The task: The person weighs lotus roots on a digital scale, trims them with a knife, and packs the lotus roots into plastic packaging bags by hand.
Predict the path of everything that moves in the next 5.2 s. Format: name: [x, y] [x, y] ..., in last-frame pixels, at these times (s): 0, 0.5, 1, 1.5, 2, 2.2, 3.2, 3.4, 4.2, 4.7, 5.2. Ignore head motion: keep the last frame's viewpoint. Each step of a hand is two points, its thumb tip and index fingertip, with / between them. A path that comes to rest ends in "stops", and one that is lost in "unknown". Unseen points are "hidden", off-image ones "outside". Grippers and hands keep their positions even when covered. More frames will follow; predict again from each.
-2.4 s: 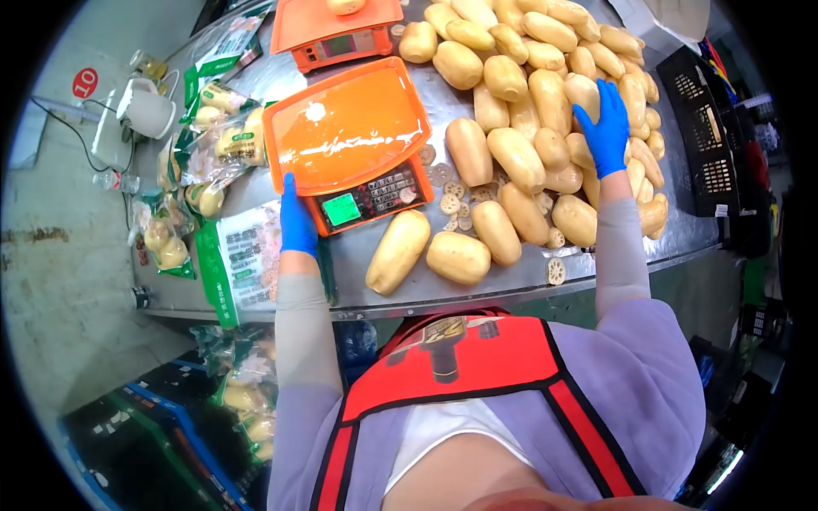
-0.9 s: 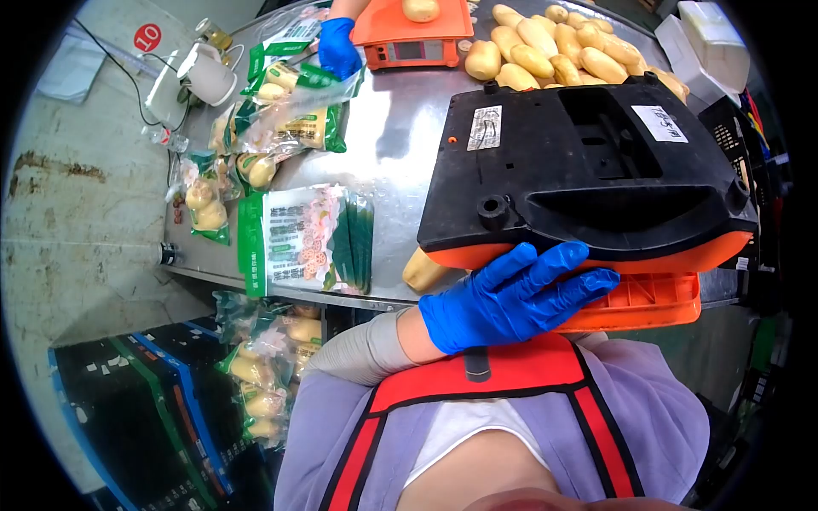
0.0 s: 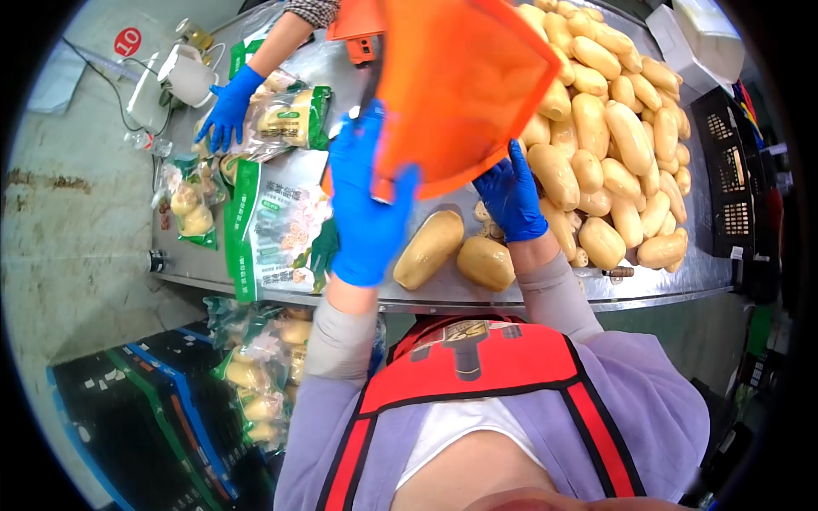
orange digital scale: [454, 89] [406, 125] [404, 127] stops
long pale lotus root: [629, 138] [629, 138] [629, 138] [629, 131] [643, 113] [474, 98] [403, 102] [403, 102] [406, 101] [423, 91] [447, 101]
left hand: [414, 170]/[390, 122] [348, 148]/[338, 134] [343, 153]/[341, 144] [304, 182]/[296, 175] [258, 269]/[249, 263] [278, 264]/[266, 256] [278, 286]/[264, 276] [284, 280]/[270, 269] [285, 296]/[268, 284] [279, 293]/[263, 278] [295, 282]/[277, 266]
right hand: [514, 141]/[487, 130] [476, 146]/[495, 115] [481, 142]/[502, 108] [625, 153]/[643, 124] [648, 141]/[656, 99] [493, 130]/[488, 77] [602, 159]/[633, 138] [586, 160]/[595, 146] [382, 123]/[349, 92] [401, 109]/[409, 55] [459, 109]/[468, 95]

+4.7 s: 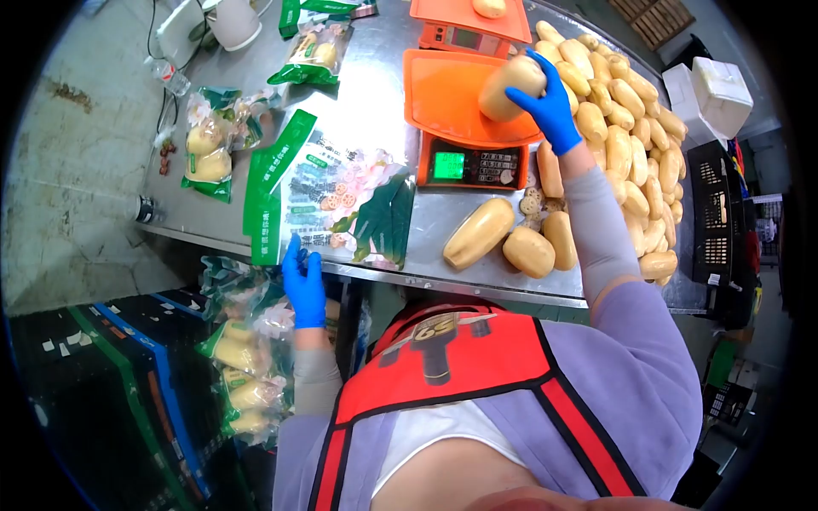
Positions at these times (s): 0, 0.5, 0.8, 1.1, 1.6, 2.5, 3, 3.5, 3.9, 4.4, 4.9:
orange digital scale: [470, 118] [470, 118] [470, 118] [467, 118] [498, 90] [639, 145] [474, 89] [458, 117] [467, 116] stops
long pale lotus root: [511, 88] [519, 103] [493, 93] [517, 93] [591, 125] [616, 119] [631, 116] [476, 94] [472, 93] stops
stack of green printed plastic bags: [330, 197] [333, 197] [328, 192] [328, 192] [328, 192] [328, 192] [328, 192] [328, 192] [328, 192] [332, 199] [303, 188]
left hand: [315, 257]/[296, 237] [339, 246]/[320, 225] [405, 178]/[382, 155] [433, 118]/[423, 116] [480, 114]/[455, 84] [608, 175]/[624, 133] [438, 111]/[419, 93] [423, 127]/[415, 117] [421, 109]/[401, 103] [321, 221]/[303, 209] [365, 230]/[360, 217]
right hand: [507, 96]/[523, 56] [545, 112]/[546, 103] [509, 107]/[527, 80] [534, 115]/[533, 92] [601, 139]/[576, 124] [625, 143]/[591, 115] [628, 132]/[628, 121] [501, 118]/[506, 75] [502, 107]/[516, 64] [591, 132]/[598, 115] [495, 122]/[492, 83]

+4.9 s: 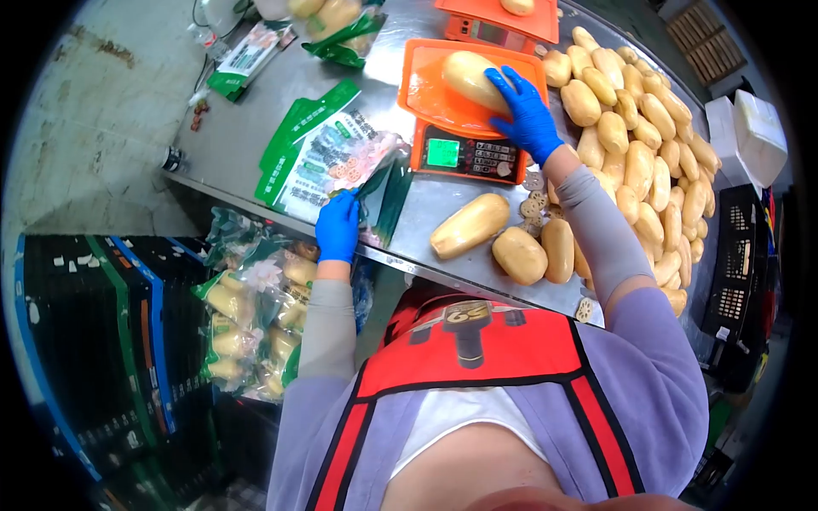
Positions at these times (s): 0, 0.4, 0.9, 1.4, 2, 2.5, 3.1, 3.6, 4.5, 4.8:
long pale lotus root: [481, 82] [453, 113] [431, 152] [431, 197] [414, 203] [408, 184] [378, 166] [351, 183] [235, 257] [230, 263]
green and clear plastic bag: [335, 164] [330, 164] [321, 152] [343, 198] [330, 192] [334, 178] [362, 166] [359, 193] [245, 262] [239, 265]
left hand: [356, 204]/[354, 191] [351, 192]/[343, 192] [317, 178]/[314, 187] [398, 206]/[392, 211] [393, 198]/[385, 199] [400, 191]/[392, 190] [439, 231]/[435, 210] [337, 199]/[343, 185] [246, 259]/[221, 267] [245, 263]/[210, 283]
right hand: [497, 114]/[493, 73] [483, 126]/[468, 115] [465, 165]/[442, 160] [461, 202]/[444, 195] [427, 216]/[429, 184] [424, 185]/[409, 182] [406, 189]/[395, 176] [378, 220]/[366, 196] [380, 255]/[365, 235] [417, 223]/[417, 207]

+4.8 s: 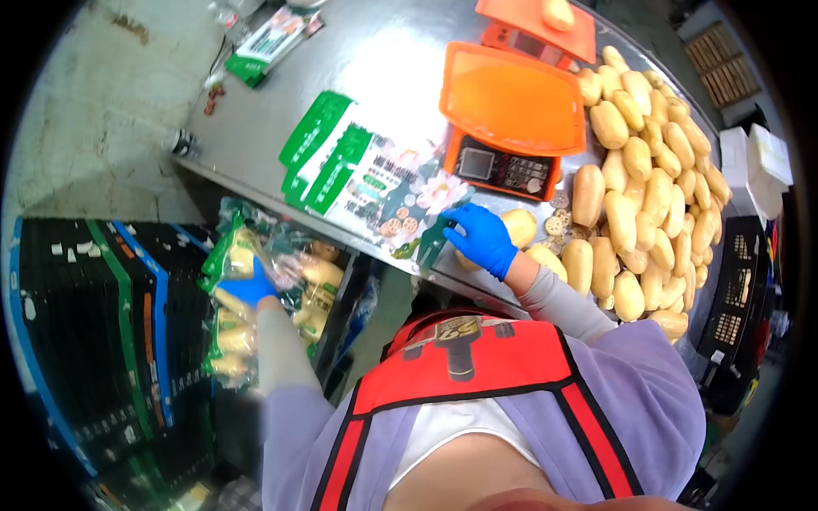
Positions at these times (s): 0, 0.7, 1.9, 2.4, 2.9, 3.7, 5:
left hand: [255, 258]/[218, 277] [293, 152]/[269, 139] [307, 158]/[297, 151] [314, 167]/[305, 157] [324, 167]/[316, 162] [351, 168]/[331, 141] [405, 194]/[401, 188]
right hand: [447, 234]/[446, 217] [444, 221]/[453, 188] [427, 190]/[436, 175] [420, 202]/[422, 189] [427, 197]/[422, 197] [442, 223]/[445, 201] [661, 154]/[682, 159]

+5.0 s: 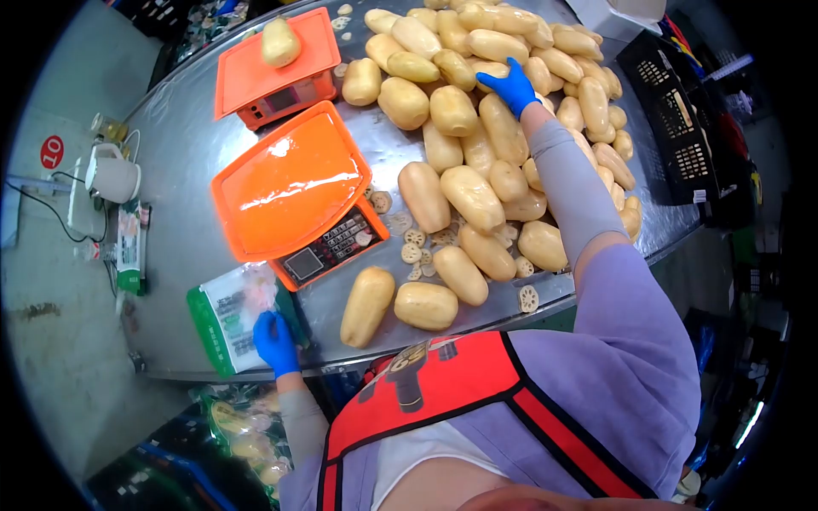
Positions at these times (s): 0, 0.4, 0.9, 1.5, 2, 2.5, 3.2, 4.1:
plump pale lotus root: [498, 46] [498, 46] [488, 38] [563, 83] [336, 301] [332, 276] [278, 163] [286, 167]
left hand: [278, 319]/[273, 316] [277, 318]/[271, 316] [279, 321]/[272, 316] [263, 304]/[249, 295] [293, 296]/[317, 270] [316, 328]/[289, 298] [288, 336]/[265, 330] unknown
right hand: [479, 78]/[511, 57] [483, 77]/[507, 59] [477, 52]/[481, 22] [569, 80]/[576, 64] [365, 324]/[337, 264] [347, 297]/[325, 240] [283, 188]/[273, 133] [405, 290]/[392, 269]

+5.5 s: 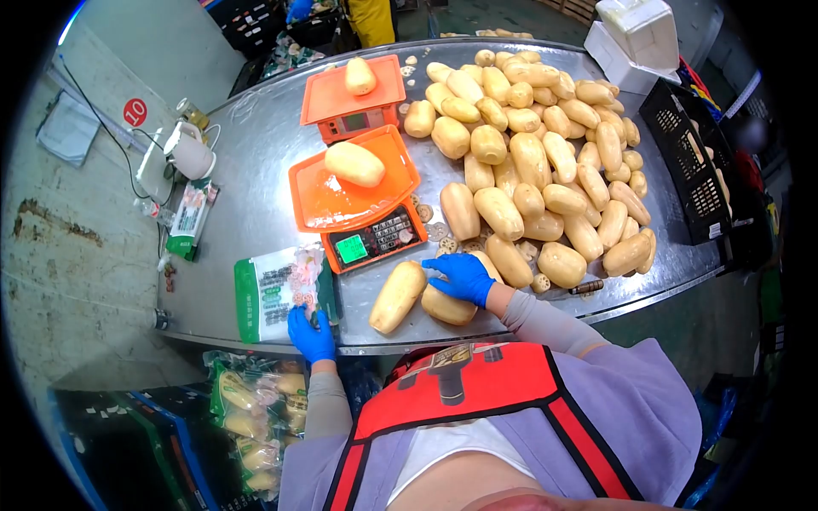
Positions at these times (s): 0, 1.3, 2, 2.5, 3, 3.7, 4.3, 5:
short pale lotus root: [529, 201] [529, 201] [529, 201] [529, 201] [529, 201] [528, 200] [478, 180] [376, 142]
right hand: [432, 282]/[426, 265] [433, 282]/[427, 266] [372, 188]/[362, 159] [437, 300]/[428, 289] [442, 290]/[435, 276] [525, 212]/[546, 192] [495, 182]/[486, 173] [380, 149]/[376, 126]

